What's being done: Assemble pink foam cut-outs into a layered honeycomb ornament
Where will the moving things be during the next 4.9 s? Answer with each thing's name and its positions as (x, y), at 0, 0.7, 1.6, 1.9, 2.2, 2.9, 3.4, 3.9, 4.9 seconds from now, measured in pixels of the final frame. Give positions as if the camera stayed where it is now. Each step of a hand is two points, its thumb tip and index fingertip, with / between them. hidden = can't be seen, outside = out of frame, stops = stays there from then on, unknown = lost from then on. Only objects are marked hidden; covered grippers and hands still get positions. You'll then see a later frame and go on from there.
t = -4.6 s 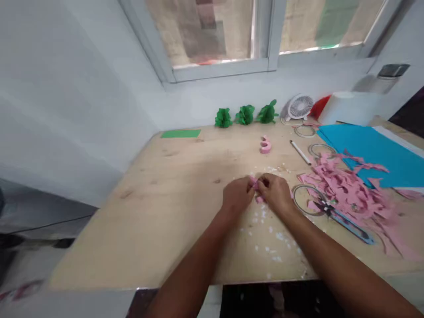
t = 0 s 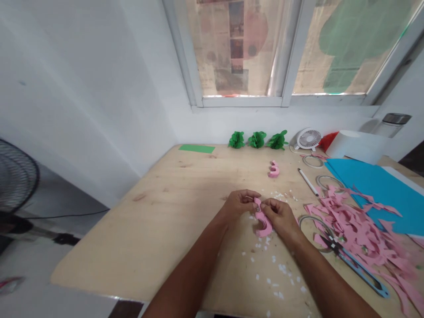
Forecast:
layered pink foam 3-shaped stack: (262, 218) (266, 223) (268, 223) (267, 222) (267, 222) (266, 221) (270, 211) (268, 204) (266, 206)
left hand: (261, 208)/(260, 199) (261, 210)/(261, 202) (260, 202)/(263, 200) (262, 201)/(261, 202) (261, 201)/(261, 202) (260, 200)/(259, 198) (265, 201)/(262, 209) (266, 201)/(263, 208) (266, 204)/(265, 213)
right hand: (259, 205)/(263, 214) (261, 206)/(260, 213) (260, 205)/(260, 212) (259, 204)/(259, 209) (259, 205)/(259, 210) (259, 205)/(261, 211) (268, 197)/(268, 204) (276, 192)/(264, 194) (267, 198)/(260, 205)

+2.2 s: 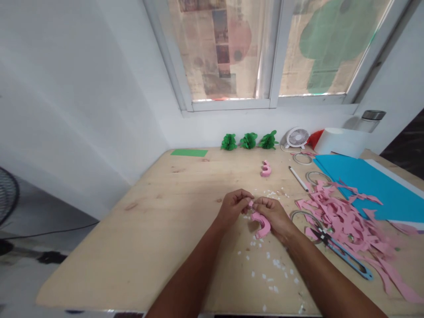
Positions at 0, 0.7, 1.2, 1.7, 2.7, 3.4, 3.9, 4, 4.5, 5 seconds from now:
layered pink foam 3-shaped stack: (259, 220) (259, 219) (263, 209) (261, 203) (259, 205) (262, 205) (252, 207) stops
left hand: (252, 200)/(253, 201) (252, 199)/(251, 198) (256, 199)/(254, 208) (258, 200)/(255, 207) (258, 202)/(257, 212) (258, 202)/(256, 208) (247, 205)/(247, 209) (246, 206)/(246, 209) (241, 199)/(242, 204) (244, 199)/(244, 201)
right hand: (251, 205)/(251, 209) (251, 204)/(254, 210) (259, 196)/(260, 203) (267, 191)/(256, 194) (259, 197)/(253, 204) (261, 196)/(260, 209) (265, 194)/(260, 188) (268, 190)/(262, 185) (321, 201)/(317, 190) (332, 188)/(324, 187)

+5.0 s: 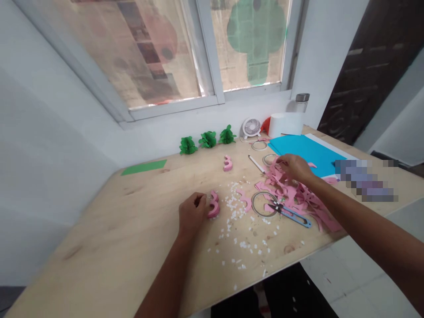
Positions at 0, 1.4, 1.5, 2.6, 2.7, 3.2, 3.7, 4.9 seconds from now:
thin pink foam 3-shaped cut-out: (245, 201) (242, 198) (241, 193) (244, 206) (244, 208) (223, 202) (229, 194) (229, 227)
left hand: (205, 198)/(208, 200) (239, 201)/(242, 200) (237, 199)/(241, 195) (243, 214)/(237, 208) (246, 216)/(239, 209) (220, 203)/(215, 200) (226, 194)/(221, 192) (220, 228)/(221, 225)
right hand: (281, 165)/(276, 165) (246, 198)/(247, 200) (245, 196)/(246, 197) (248, 210)/(245, 212) (247, 212)/(247, 218) outside (252, 216)/(245, 212) (265, 163)/(265, 158)

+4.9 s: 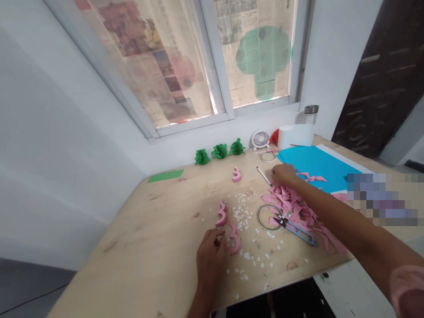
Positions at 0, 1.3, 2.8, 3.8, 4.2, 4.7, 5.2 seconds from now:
thin pink foam 3-shaped cut-out: (234, 238) hidden hidden (216, 243) stops
thin white tape roll: (277, 171) (251, 207) (247, 215) (251, 218) (249, 223) (251, 226) (253, 225)
left hand: (225, 238)/(227, 235) (249, 213)/(247, 208) (241, 227)/(241, 219) (232, 230)/(229, 214) (239, 234)/(235, 214) (246, 242)/(248, 222) (254, 249)/(268, 234)
right hand: (272, 175)/(272, 170) (258, 223)/(250, 223) (255, 218)/(251, 217) (261, 233)/(257, 235) (261, 233)/(254, 230) (257, 235)/(252, 234) (261, 236)/(260, 245)

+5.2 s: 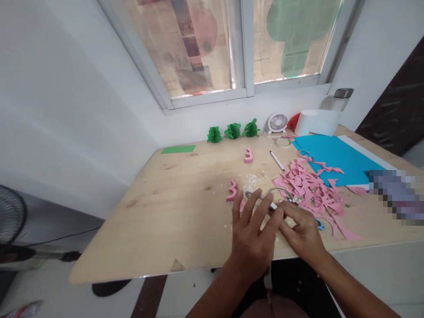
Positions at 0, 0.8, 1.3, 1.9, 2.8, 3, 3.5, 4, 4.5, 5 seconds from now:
thin white tape roll: (268, 203) (269, 206) (270, 208) (271, 210) (273, 221) (272, 225) (275, 230) (281, 241) (292, 166) (286, 154)
left hand: (269, 223)/(285, 212) (268, 204)/(268, 201) (268, 206)/(270, 205) (265, 212)/(272, 208) (262, 223)/(271, 223) (260, 232)/(272, 231) (256, 234)/(272, 237) (278, 251)/(278, 240) (256, 242)/(264, 237) (257, 237)/(266, 234)
right hand: (276, 214)/(274, 221) (279, 217)/(275, 220) (281, 217)/(274, 218) (282, 220)/(275, 220) (284, 228)/(277, 227) (286, 235)/(278, 232) (290, 242)/(283, 239) (295, 249)/(286, 246) (299, 172)/(302, 178) (289, 158)/(289, 156)

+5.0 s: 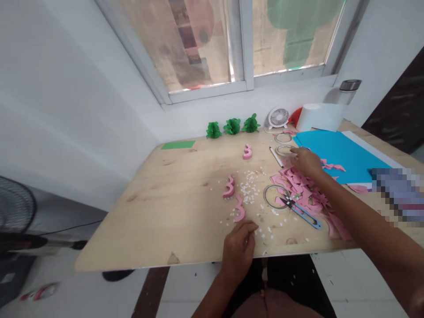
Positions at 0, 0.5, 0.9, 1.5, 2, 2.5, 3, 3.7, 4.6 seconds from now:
thin white tape roll: (277, 197) (277, 197) (278, 196) (267, 197) (267, 201) (272, 206) (272, 217) (266, 226) (250, 275)
blue-handled thread snips: (301, 212) (299, 207) (315, 215) (312, 222) (295, 197) (297, 201) (292, 208) (277, 220) (280, 247)
left hand: (250, 234)/(260, 232) (271, 223)/(274, 222) (276, 210)/(279, 212) (264, 207)/(265, 208) (267, 209)/(265, 208) (262, 214)/(261, 212) (261, 216)/(262, 201) (251, 219)/(253, 215) (261, 249)/(261, 242)
right hand: (288, 155)/(288, 153) (295, 209)/(291, 196) (300, 201)/(297, 191) (298, 206)/(296, 204) (287, 191)/(286, 189) (284, 196)/(284, 201) (282, 206)/(283, 194) (276, 212)/(279, 204) (280, 235)/(280, 222)

